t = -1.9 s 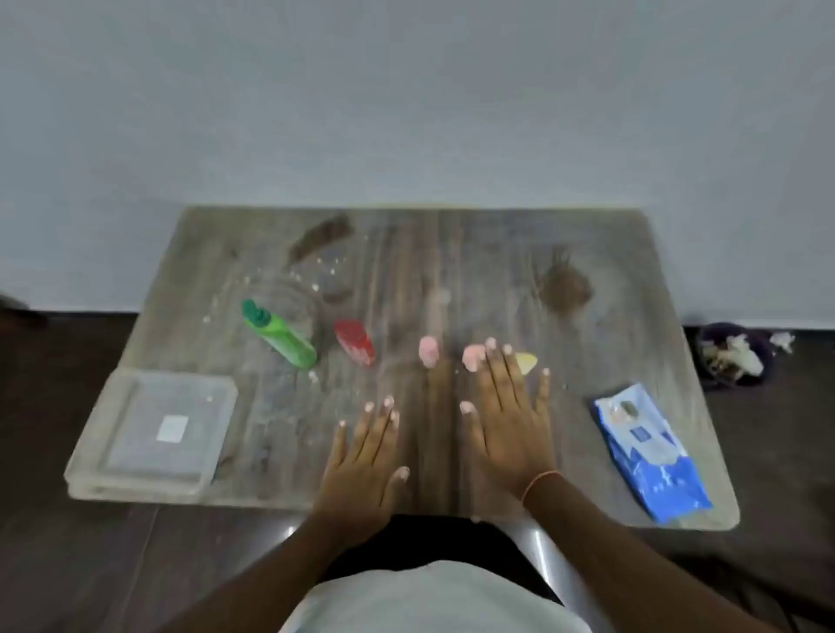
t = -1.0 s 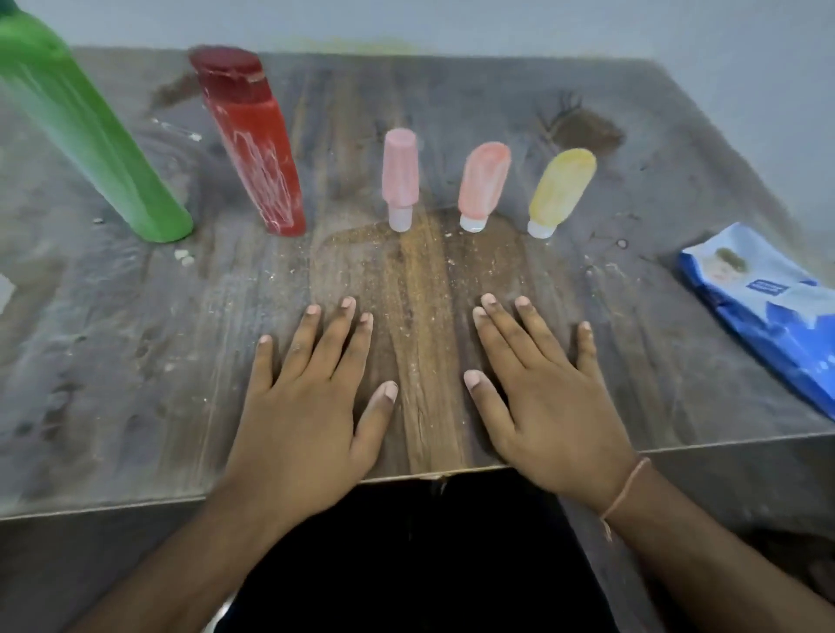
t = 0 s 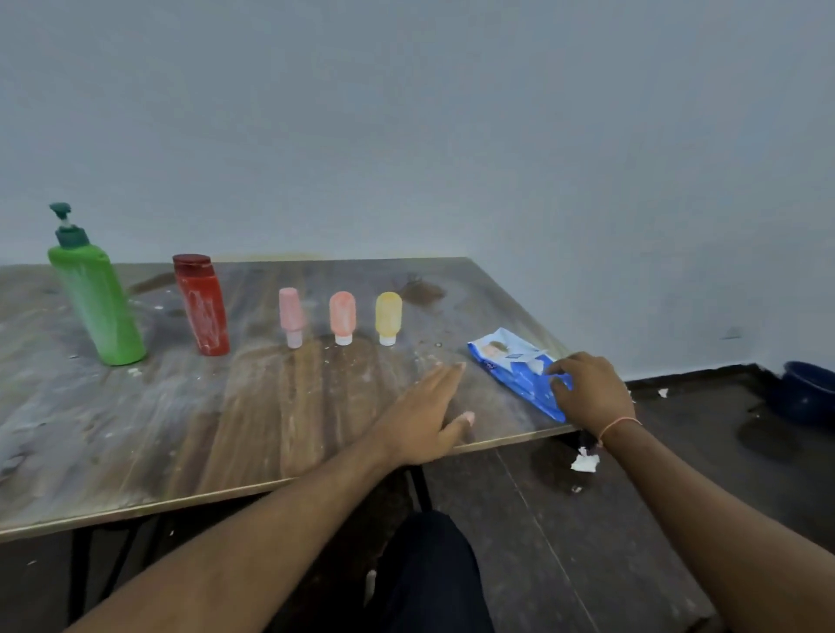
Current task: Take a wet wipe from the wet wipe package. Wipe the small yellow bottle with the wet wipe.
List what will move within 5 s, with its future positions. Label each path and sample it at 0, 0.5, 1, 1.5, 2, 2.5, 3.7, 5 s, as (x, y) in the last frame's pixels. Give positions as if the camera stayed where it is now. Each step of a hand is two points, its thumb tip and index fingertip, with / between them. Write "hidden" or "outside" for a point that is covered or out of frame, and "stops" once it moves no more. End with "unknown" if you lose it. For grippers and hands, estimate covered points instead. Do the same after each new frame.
small yellow bottle: (388, 317) (388, 317) (388, 317) (388, 317) (388, 317) (388, 317) (388, 317) (284, 347)
white wet wipe: hidden hidden hidden (548, 356) (471, 357) (353, 403) (416, 352) (314, 369)
left hand: (472, 412)/(461, 359) (534, 381)/(519, 340) (534, 385)/(517, 350) (534, 383)/(510, 348) (439, 364)/(442, 343) (356, 398)/(360, 402) (404, 342)/(391, 336) (282, 368)/(286, 375)
right hand: (556, 384)/(548, 377) (535, 376)/(529, 358) (546, 374)/(538, 365) (558, 356)/(557, 357) (491, 356)/(486, 360) (373, 390)/(365, 389) (408, 348)/(405, 341) (301, 367)/(304, 362)

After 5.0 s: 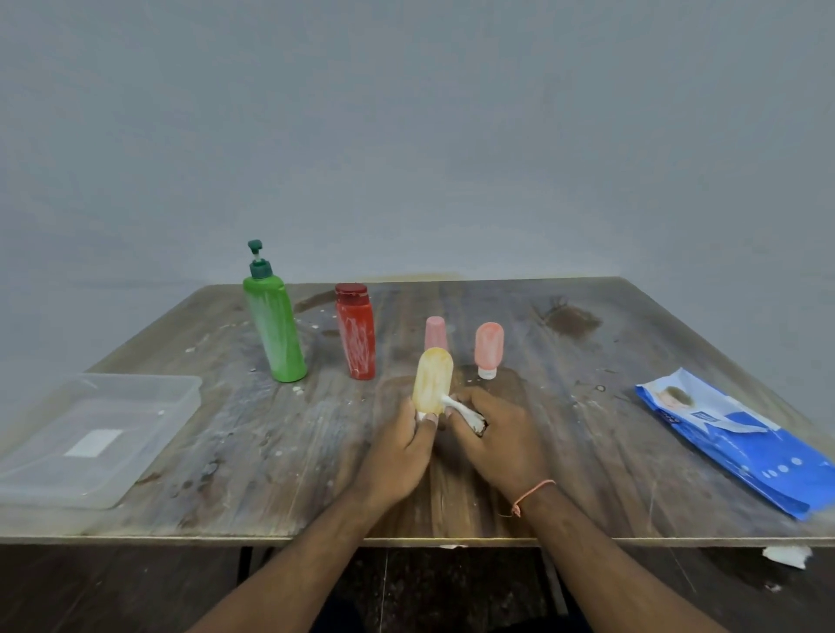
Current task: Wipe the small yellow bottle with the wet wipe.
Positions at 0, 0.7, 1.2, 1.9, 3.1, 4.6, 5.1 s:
left hand: (434, 411)/(434, 415) (430, 409)/(436, 400) (436, 414)/(436, 412) (442, 422)/(447, 399) (441, 426)/(449, 412) (438, 412)/(440, 423) (440, 418)/(436, 423)

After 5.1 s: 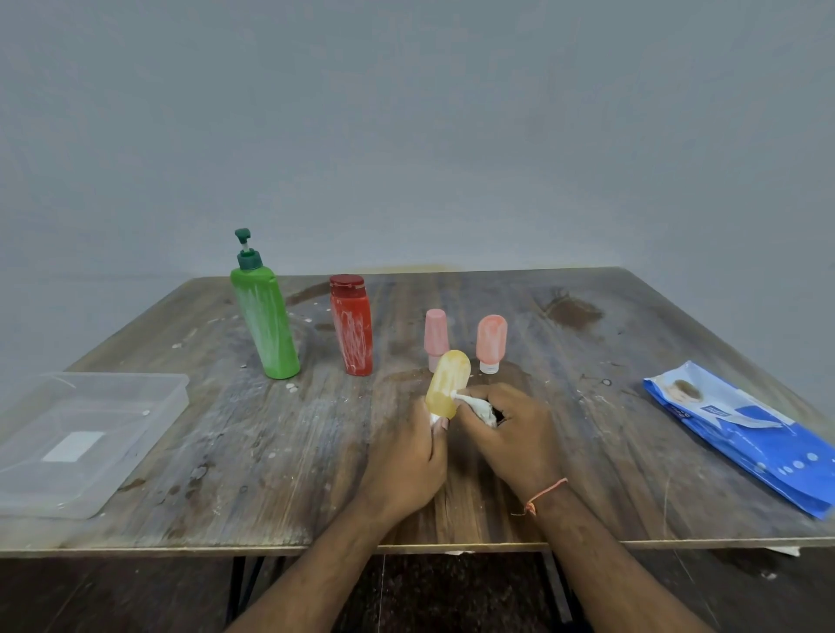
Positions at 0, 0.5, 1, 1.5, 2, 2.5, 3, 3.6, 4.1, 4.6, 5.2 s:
left hand: (443, 416)/(439, 422) (443, 418)/(438, 418) (442, 423)/(434, 415) (446, 423)/(438, 413) (448, 427)/(446, 399) (448, 421)/(446, 399) (444, 423)/(445, 407) (436, 405)/(439, 423) stops

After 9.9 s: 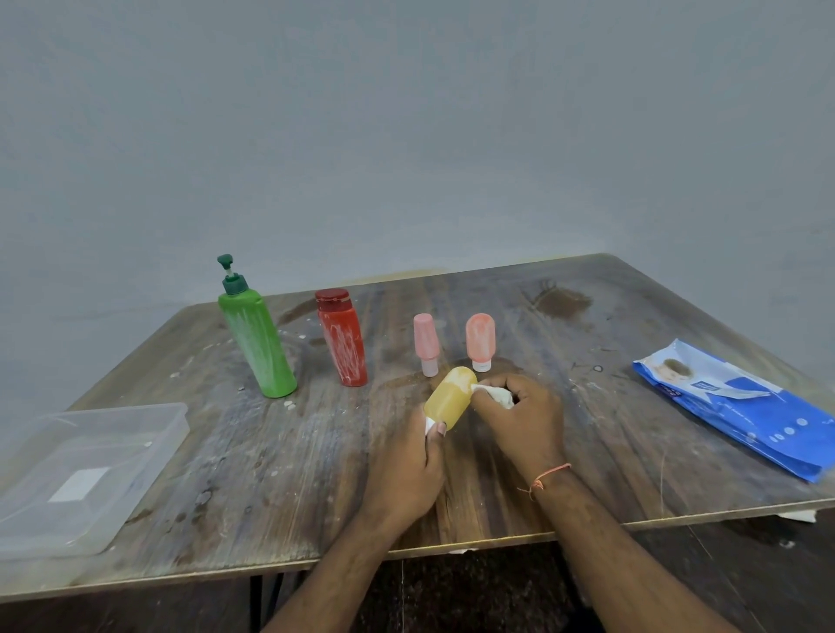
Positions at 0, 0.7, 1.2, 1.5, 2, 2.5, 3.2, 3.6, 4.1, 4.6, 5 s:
white wet wipe: (497, 394) (496, 393) (488, 400) (492, 397) (499, 389) (488, 398) (477, 409) (474, 408) (460, 424) (493, 388) (483, 397)
right hand: (476, 391)/(480, 387) (479, 390)/(482, 385) (471, 399)/(472, 394) (476, 395)/(476, 388) (483, 387)/(486, 381) (473, 398)/(472, 387) (465, 409)/(461, 405) (460, 405)/(455, 397) (442, 422)/(441, 416) (480, 384)/(480, 374) (469, 396)/(465, 385)

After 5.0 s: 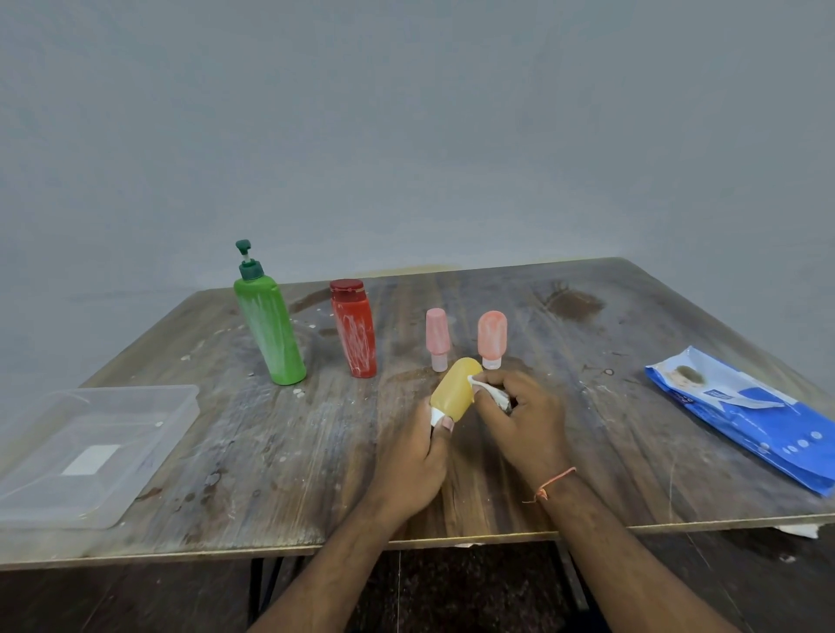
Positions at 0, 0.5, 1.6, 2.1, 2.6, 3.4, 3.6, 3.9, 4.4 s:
small yellow bottle: (453, 390) (448, 383) (430, 382) (437, 384) (441, 388) (445, 393) stops
white wet wipe: (494, 394) (475, 412) (476, 409) (476, 414) (476, 412) (472, 422) stops
left hand: (446, 417)/(448, 417) (427, 405)/(451, 404) (448, 416)/(438, 388) (451, 417)/(447, 398) (458, 425)/(454, 408) (456, 433)/(463, 415) (454, 436)/(463, 415) (453, 439)/(464, 418) (453, 440)/(466, 423)
right hand: (481, 392)/(477, 380) (461, 413)/(457, 400) (461, 406)/(457, 393) (458, 409)/(458, 402) (461, 409)/(460, 404) (456, 418)/(458, 418) (454, 421)/(451, 415) (455, 418)/(450, 411) (460, 417)/(456, 414)

